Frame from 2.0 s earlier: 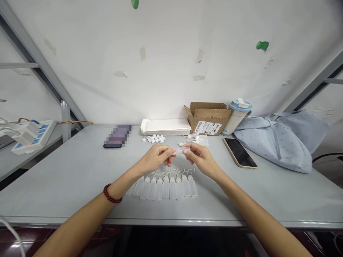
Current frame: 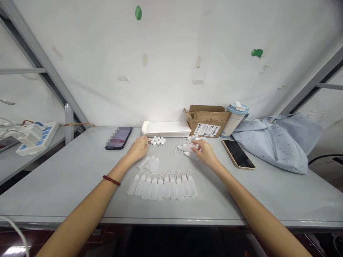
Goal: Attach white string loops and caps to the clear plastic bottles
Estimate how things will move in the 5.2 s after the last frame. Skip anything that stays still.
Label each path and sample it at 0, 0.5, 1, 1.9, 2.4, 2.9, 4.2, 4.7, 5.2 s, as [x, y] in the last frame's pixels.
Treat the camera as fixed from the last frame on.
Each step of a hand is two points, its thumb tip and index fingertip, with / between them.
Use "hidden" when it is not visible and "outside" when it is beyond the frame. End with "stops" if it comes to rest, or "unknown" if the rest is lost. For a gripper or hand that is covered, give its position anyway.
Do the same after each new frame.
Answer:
clear plastic bottle: [192, 186] [192, 186] [193, 187] [184, 153] [178, 156] [178, 158] [178, 153] stops
small white cap: hidden [150, 144] [154, 143] [168, 151] [172, 154] [173, 155] [173, 153] stops
left hand: [147, 144]/[151, 143] [148, 145]/[152, 143] [155, 143]/[156, 143] [169, 152]/[170, 150] [172, 155]/[174, 154] [174, 156]/[175, 155] [175, 150]/[171, 160] [175, 156]/[177, 155] [176, 154]/[176, 157]
right hand: [192, 147]/[190, 143] [187, 157]/[193, 162] [193, 185]/[204, 187] [183, 156]/[187, 158] [178, 161]/[179, 160] [178, 163]/[174, 157] [181, 153]/[175, 152] stops

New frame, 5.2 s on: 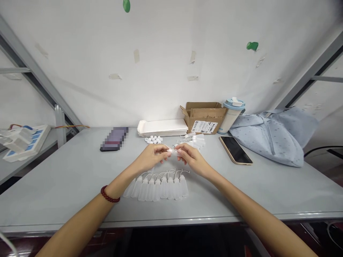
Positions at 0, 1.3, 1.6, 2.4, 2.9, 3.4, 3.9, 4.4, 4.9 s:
clear plastic bottle: [175, 151] [175, 149] [175, 150] [176, 151] [176, 151] [176, 150] [193, 139] hidden hidden
left hand: [172, 153]/[173, 156] [171, 146]/[170, 157] [172, 148]/[169, 159] [173, 150]/[170, 161] [171, 152]/[171, 156] [168, 151]/[171, 151] [147, 145]/[153, 144] [144, 151]/[156, 148] [144, 147]/[150, 147]
right hand: [178, 150]/[174, 151] [178, 148]/[176, 151] [179, 150]/[177, 153] [179, 148]/[178, 155] [179, 147]/[186, 159] [180, 145]/[187, 157] [196, 139]/[193, 132] [186, 154]/[183, 158] [189, 185]/[185, 191]

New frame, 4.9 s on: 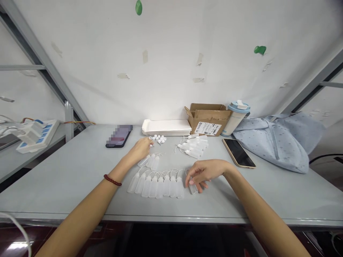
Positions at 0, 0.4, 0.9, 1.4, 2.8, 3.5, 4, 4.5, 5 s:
clear plastic bottle: [192, 186] [193, 170] [179, 157] [178, 157] [183, 154] [183, 154] [184, 154] [182, 150] [182, 150]
small white cap: [152, 144] [160, 143] [172, 148] [174, 151] [177, 153] [178, 152] [178, 154] [176, 150] [176, 150]
left hand: [148, 146]/[154, 146] [161, 146]/[162, 143] [172, 149]/[172, 147] [176, 151]/[175, 150] [180, 154]/[179, 153] [180, 152]/[178, 161] [181, 155]/[181, 161] [178, 150]/[176, 159] [178, 147]/[175, 161]
right hand: [191, 184]/[187, 190] [189, 169]/[189, 173] [180, 163]/[183, 165] [180, 165]/[184, 166] [183, 149]/[188, 151] [183, 147]/[189, 151] [183, 146]/[188, 152] [183, 149]/[180, 149] [183, 148]/[180, 148]

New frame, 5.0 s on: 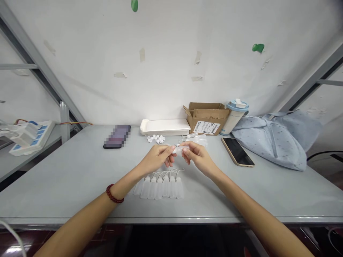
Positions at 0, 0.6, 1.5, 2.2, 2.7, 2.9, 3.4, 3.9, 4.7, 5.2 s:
clear plastic bottle: [181, 150] [180, 151] [180, 153] [193, 140] [198, 140] hidden hidden hidden hidden hidden
clear plastic bottle: [180, 188] [180, 188] [180, 188] [180, 188] [180, 188] [180, 188] [180, 188] [186, 188] [178, 158] [176, 159]
small white cap: [175, 150] [174, 152] [175, 153] [187, 138] hidden hidden hidden hidden hidden hidden
small white cap: hidden hidden hidden hidden hidden hidden [155, 147] [156, 149] [170, 150] [172, 152]
left hand: [177, 147]/[174, 161] [176, 155]/[176, 157] [178, 154]/[170, 163] [153, 142]/[160, 141] [157, 144]/[163, 144] [155, 145]/[161, 148] [155, 148]/[159, 149] [158, 147]/[156, 150] [175, 153]/[171, 151] [175, 153]/[174, 156]
right hand: [182, 148]/[179, 148] [183, 147]/[183, 154] [183, 148]/[185, 156] [195, 139]/[192, 136] [197, 140]/[194, 136] [192, 145]/[189, 145] [185, 187]/[178, 191] [184, 188]/[182, 193] [179, 167]/[177, 169] [182, 169]/[177, 172]

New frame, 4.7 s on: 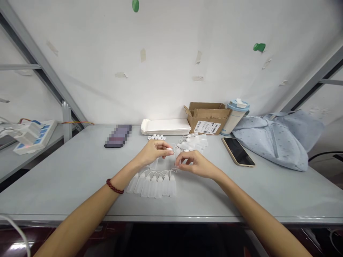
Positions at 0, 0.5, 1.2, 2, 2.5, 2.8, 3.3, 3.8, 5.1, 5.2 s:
clear plastic bottle: [178, 158] [176, 159] [180, 151] [181, 153] [180, 150] [181, 148] [181, 150] [181, 150] [194, 138] [195, 137]
small white cap: [170, 149] [172, 152] [174, 150] [175, 151] [174, 149] [175, 148] [175, 150] [176, 151] [188, 137] [189, 136]
left hand: [175, 152]/[172, 150] [175, 152]/[175, 156] [176, 151]/[176, 151] [177, 152]/[177, 155] [177, 149]/[174, 153] [177, 148]/[176, 153] [177, 151]/[173, 160] [177, 150]/[175, 160] [153, 140]/[156, 141] [151, 141]/[155, 141]
right hand: [179, 166]/[177, 168] [182, 168]/[177, 171] [183, 152]/[183, 153] [183, 151]/[184, 151] [180, 150]/[179, 151] [182, 148]/[179, 149] [182, 149]/[181, 151] [183, 147]/[181, 151] [195, 136]/[192, 136] [196, 137]/[194, 134]

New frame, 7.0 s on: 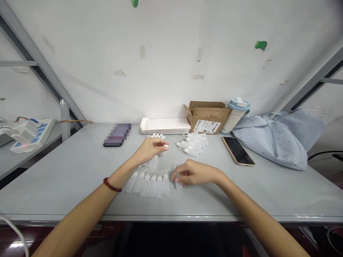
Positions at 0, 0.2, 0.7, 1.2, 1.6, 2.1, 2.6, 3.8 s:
clear plastic bottle: [177, 181] [178, 166] [177, 156] [176, 156] [176, 159] [175, 156] [177, 155] [178, 154]
small white cap: [166, 146] [167, 147] [171, 150] [173, 155] [171, 158] [171, 155] [173, 153] [174, 152]
left hand: [169, 149]/[169, 146] [170, 149]/[170, 145] [173, 152]/[175, 148] [175, 153]/[176, 154] [177, 153]/[173, 160] [176, 150]/[171, 159] [177, 151]/[171, 161] [177, 154]/[177, 157]
right hand: [179, 180]/[173, 184] [180, 168]/[174, 169] [182, 165]/[174, 166] [182, 163]/[179, 169] [181, 164]/[179, 172] [182, 162]/[180, 170] [183, 160]/[181, 168] [185, 161]/[183, 166]

